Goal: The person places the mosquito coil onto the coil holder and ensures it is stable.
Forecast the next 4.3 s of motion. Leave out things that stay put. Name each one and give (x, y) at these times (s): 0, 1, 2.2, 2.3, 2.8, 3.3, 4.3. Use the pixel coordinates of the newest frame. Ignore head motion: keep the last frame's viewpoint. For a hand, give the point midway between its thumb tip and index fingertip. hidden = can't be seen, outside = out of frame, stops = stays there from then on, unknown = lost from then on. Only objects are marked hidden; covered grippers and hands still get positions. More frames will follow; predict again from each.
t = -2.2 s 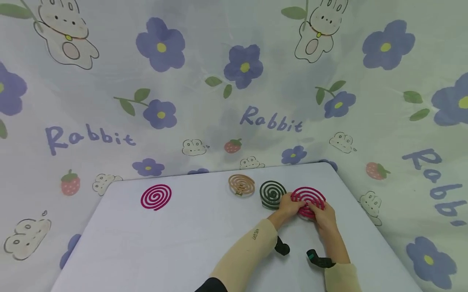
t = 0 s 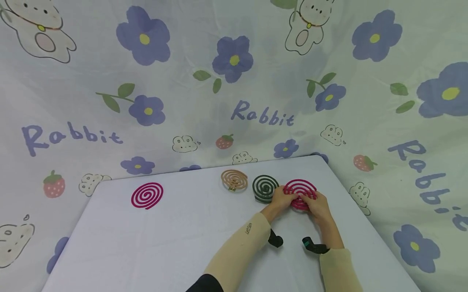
left hand: (292, 193) (291, 194) (290, 194) (290, 194) (289, 193) (287, 193) (278, 204)
right hand: (302, 195) (301, 196) (303, 197) (304, 197) (306, 197) (307, 196) (304, 207)

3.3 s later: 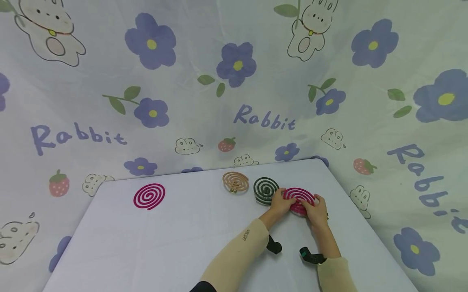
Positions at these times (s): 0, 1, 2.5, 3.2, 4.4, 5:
left hand: (288, 195) (279, 206) (214, 230) (173, 230) (141, 208) (138, 209)
right hand: (308, 199) (305, 210) (238, 232) (209, 242) (177, 237) (175, 235)

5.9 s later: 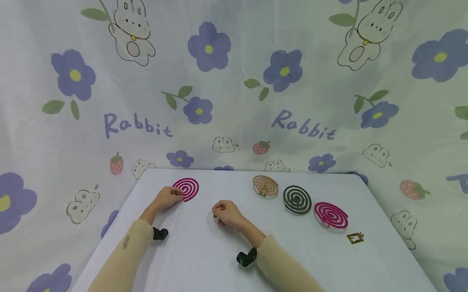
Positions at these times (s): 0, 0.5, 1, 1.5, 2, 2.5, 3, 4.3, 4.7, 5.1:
magenta spiral mosquito coil: (186, 190) (188, 193) (194, 197) (203, 203) (214, 210) (218, 213) (218, 214) (220, 213) (223, 211) (229, 211)
left hand: (177, 198) (181, 202) (188, 207) (197, 214) (207, 221) (211, 224) (198, 211) (204, 209) (207, 207) (214, 208)
right hand: (207, 213) (208, 211) (212, 210) (219, 211) (223, 211) (224, 212) (222, 212) (222, 212) (226, 208) (232, 207)

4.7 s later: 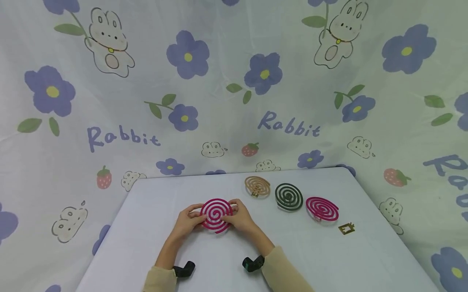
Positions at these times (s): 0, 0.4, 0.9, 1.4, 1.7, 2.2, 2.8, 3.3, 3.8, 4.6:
magenta spiral mosquito coil: (216, 216) (223, 215) (232, 214) (236, 216) (240, 217) (246, 216) (256, 216) (265, 218) (275, 221) (299, 224)
left hand: (200, 213) (207, 213) (216, 213) (221, 211) (226, 212) (234, 213) (243, 211) (254, 214) (266, 214) (291, 218)
right hand: (219, 212) (226, 211) (234, 209) (239, 210) (243, 211) (247, 214) (257, 216) (266, 217) (276, 221) (301, 223)

